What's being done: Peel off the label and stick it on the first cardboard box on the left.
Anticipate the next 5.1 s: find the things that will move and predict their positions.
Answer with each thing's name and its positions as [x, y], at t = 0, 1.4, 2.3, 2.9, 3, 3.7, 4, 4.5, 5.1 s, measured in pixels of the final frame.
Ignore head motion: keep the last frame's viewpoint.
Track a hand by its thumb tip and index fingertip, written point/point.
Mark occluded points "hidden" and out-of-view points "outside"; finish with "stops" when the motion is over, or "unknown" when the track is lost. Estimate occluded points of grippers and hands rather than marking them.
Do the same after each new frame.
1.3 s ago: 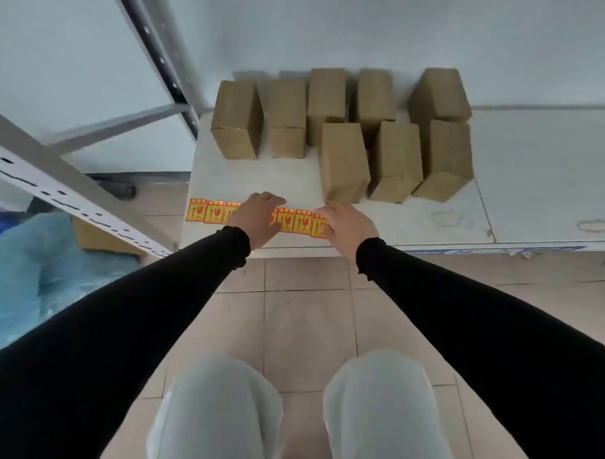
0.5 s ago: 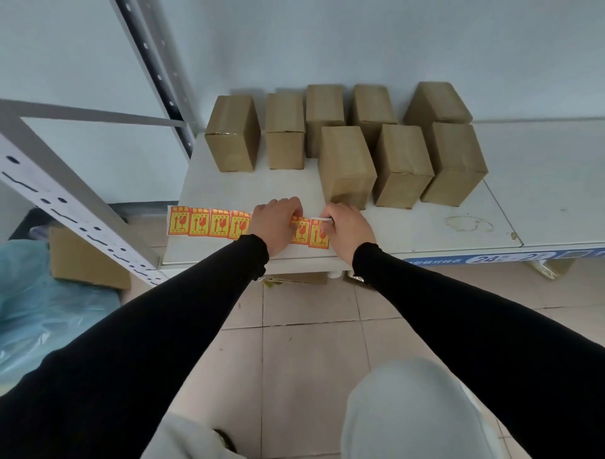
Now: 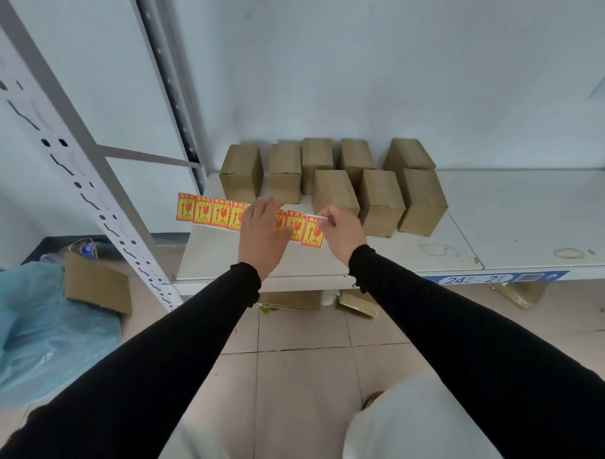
strip of yellow and red labels: [244, 217] [233, 246] [233, 253] stops
yellow fragile label: [314, 231] [307, 208] [253, 145] [242, 155] stops
yellow fragile label: [295, 226] [283, 238] [287, 253] stops
yellow fragile label: [280, 221] hidden [270, 254] stops
yellow fragile label: [238, 216] hidden [236, 258] stops
left hand: [291, 225]/[283, 205] [282, 219]/[284, 229] [244, 148]/[248, 159] [231, 155]/[233, 164] [232, 157]/[232, 164] [235, 162]/[233, 168] [234, 162]/[230, 159] [232, 162]/[231, 158] [231, 186]/[234, 182]
right hand: [321, 218]/[320, 225] [313, 192]/[315, 199] [261, 131]/[261, 137] [250, 142]/[249, 146] [250, 144]/[249, 148] [250, 147]/[248, 150] [254, 149]/[249, 151] [246, 161]/[247, 149] [282, 179]/[276, 175]

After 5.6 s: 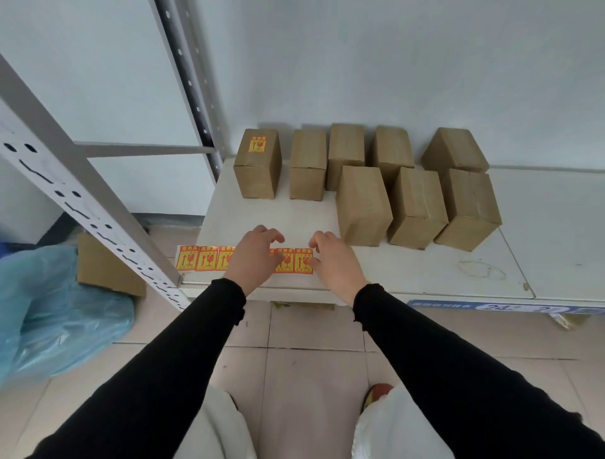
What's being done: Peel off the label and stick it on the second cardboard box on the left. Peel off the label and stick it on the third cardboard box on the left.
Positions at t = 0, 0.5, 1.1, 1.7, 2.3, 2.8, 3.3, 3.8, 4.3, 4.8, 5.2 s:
yellow fragile label: [303, 261] [307, 261] [306, 251] [321, 217] [321, 160] [310, 141] stops
left hand: [282, 253]/[283, 238] [290, 245]/[290, 245] [289, 233]/[289, 237] [293, 218]/[296, 218] [310, 164]/[311, 173] [298, 147]/[297, 150] [301, 147]/[298, 153] [300, 149]/[296, 151] [297, 149]/[295, 149] [283, 148]/[291, 147] [272, 194]/[276, 189]
right hand: [309, 256]/[311, 246] [313, 256]/[317, 246] [313, 235]/[316, 240] [332, 203]/[334, 210] [332, 145]/[331, 152] [320, 129]/[320, 134] [319, 133]/[319, 138] [323, 136]/[323, 131] [318, 143]/[317, 141] [326, 142]/[322, 142] [314, 189]/[309, 181]

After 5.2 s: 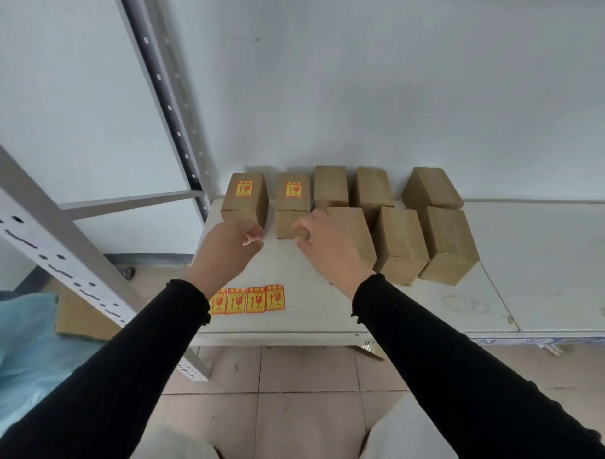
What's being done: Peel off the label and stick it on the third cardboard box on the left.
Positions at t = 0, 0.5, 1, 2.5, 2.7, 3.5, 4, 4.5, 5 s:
strip of yellow and red labels: [218, 302] [218, 302] [222, 298] [240, 294] stops
yellow fragile label: [275, 297] [275, 297] [280, 290] [322, 236] [332, 223] [335, 172] [333, 179] stops
yellow fragile label: [256, 300] [256, 300] [263, 295] [272, 298] stops
left hand: [258, 240]/[262, 235] [262, 296]/[260, 277] [257, 275]/[263, 281] [313, 244]/[309, 251] [321, 232]/[321, 239] [319, 186]/[318, 178] [321, 190]/[320, 180] [325, 186]/[325, 185] [323, 192]/[320, 188]
right hand: [300, 233]/[295, 225] [284, 292]/[288, 282] [286, 285]/[289, 277] [334, 225]/[332, 228] [342, 214]/[340, 217] [345, 162]/[341, 166] [340, 171]/[338, 175] [343, 169]/[340, 172] [344, 175]/[338, 176]

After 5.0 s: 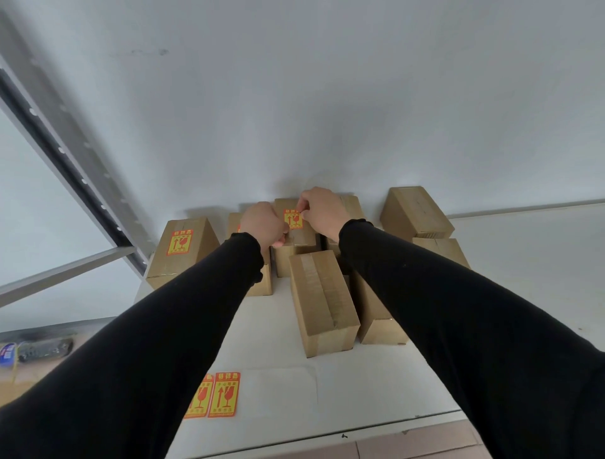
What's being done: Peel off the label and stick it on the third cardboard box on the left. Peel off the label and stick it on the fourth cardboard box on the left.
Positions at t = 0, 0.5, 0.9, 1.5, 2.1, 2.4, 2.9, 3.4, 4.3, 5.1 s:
strip of yellow and red labels: [194, 398] [194, 398] [194, 398] [194, 398] [154, 412] [157, 414] [157, 417] [160, 419] [159, 430] outside
yellow fragile label: [225, 394] [225, 394] [225, 394] [225, 394] [225, 391] [230, 391] [229, 388] [234, 384] [235, 389] [295, 287]
yellow fragile label: [199, 397] [199, 397] [199, 397] [199, 397] [203, 399] [206, 399] [207, 395] [214, 391] [212, 393] hidden
left hand: [283, 233]/[279, 229] [273, 227]/[275, 223] [217, 260]/[228, 256] [199, 390]/[208, 360] [195, 372]/[201, 377] [199, 370]/[205, 373] [200, 367]/[205, 370] [204, 366]/[210, 370] [206, 369]/[214, 366] [282, 305]/[278, 309]
right hand: [307, 209]/[300, 211] [313, 215]/[310, 205] [301, 245]/[294, 247] [236, 392]/[242, 378] [240, 382]/[239, 372] [239, 374]/[241, 368] [241, 371]/[238, 364] [240, 371]/[240, 358] [242, 370]/[242, 374] [307, 269]/[310, 265]

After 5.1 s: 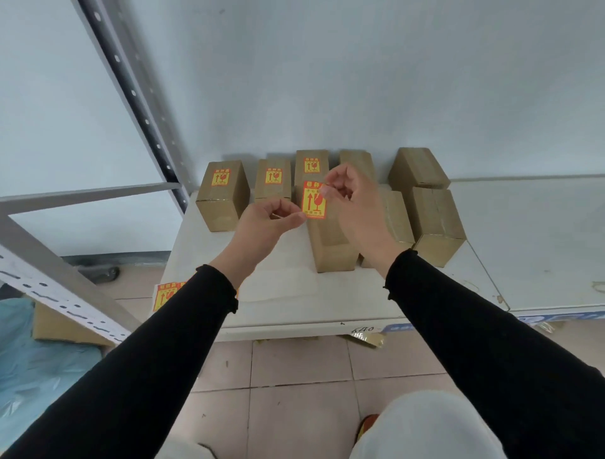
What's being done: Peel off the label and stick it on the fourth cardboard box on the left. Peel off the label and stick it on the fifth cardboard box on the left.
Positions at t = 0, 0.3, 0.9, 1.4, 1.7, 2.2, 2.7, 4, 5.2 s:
strip of yellow and red labels: [172, 294] [172, 294] [172, 294] [172, 294] [172, 294] [172, 294] [172, 294] [172, 294] [188, 288]
yellow fragile label: [315, 200] [357, 170] [363, 159] [359, 166] stops
left hand: [304, 212]/[301, 217] [345, 178]/[344, 183] [351, 160]/[351, 163] [349, 167]/[351, 165] [349, 167]/[350, 167] [349, 170]/[348, 175] [346, 172]/[349, 164] [210, 280]/[218, 267] [206, 264]/[211, 267]
right hand: [324, 187]/[327, 184] [367, 159]/[365, 157] [370, 149]/[370, 152] [363, 156]/[365, 160] [361, 157]/[360, 161] [364, 160]/[365, 155] [363, 169]/[364, 163] [254, 276]/[247, 272] [240, 268]/[241, 273]

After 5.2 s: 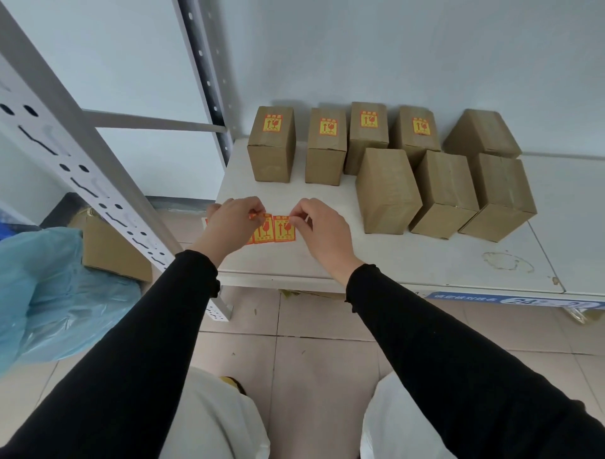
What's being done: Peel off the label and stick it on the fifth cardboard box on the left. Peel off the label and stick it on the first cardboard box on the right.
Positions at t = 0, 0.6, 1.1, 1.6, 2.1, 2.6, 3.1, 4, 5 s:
yellow fragile label: [284, 228] [351, 183] [483, 156] [532, 103] [502, 123] [504, 124] [505, 125] [509, 123] [514, 123]
left hand: [257, 210]/[261, 214] [311, 184]/[309, 183] [457, 162]/[452, 167] [509, 114]/[507, 119] [481, 131]/[483, 128] [490, 131]/[485, 130] [485, 134]/[492, 132] [489, 134]/[489, 133] [269, 207]/[274, 198]
right hand: [293, 217]/[294, 222] [362, 171]/[359, 177] [490, 149]/[488, 147] [533, 96]/[530, 96] [503, 118]/[500, 119] [500, 122]/[495, 122] [498, 126]/[493, 123] [502, 134]/[500, 125] [318, 197]/[311, 192]

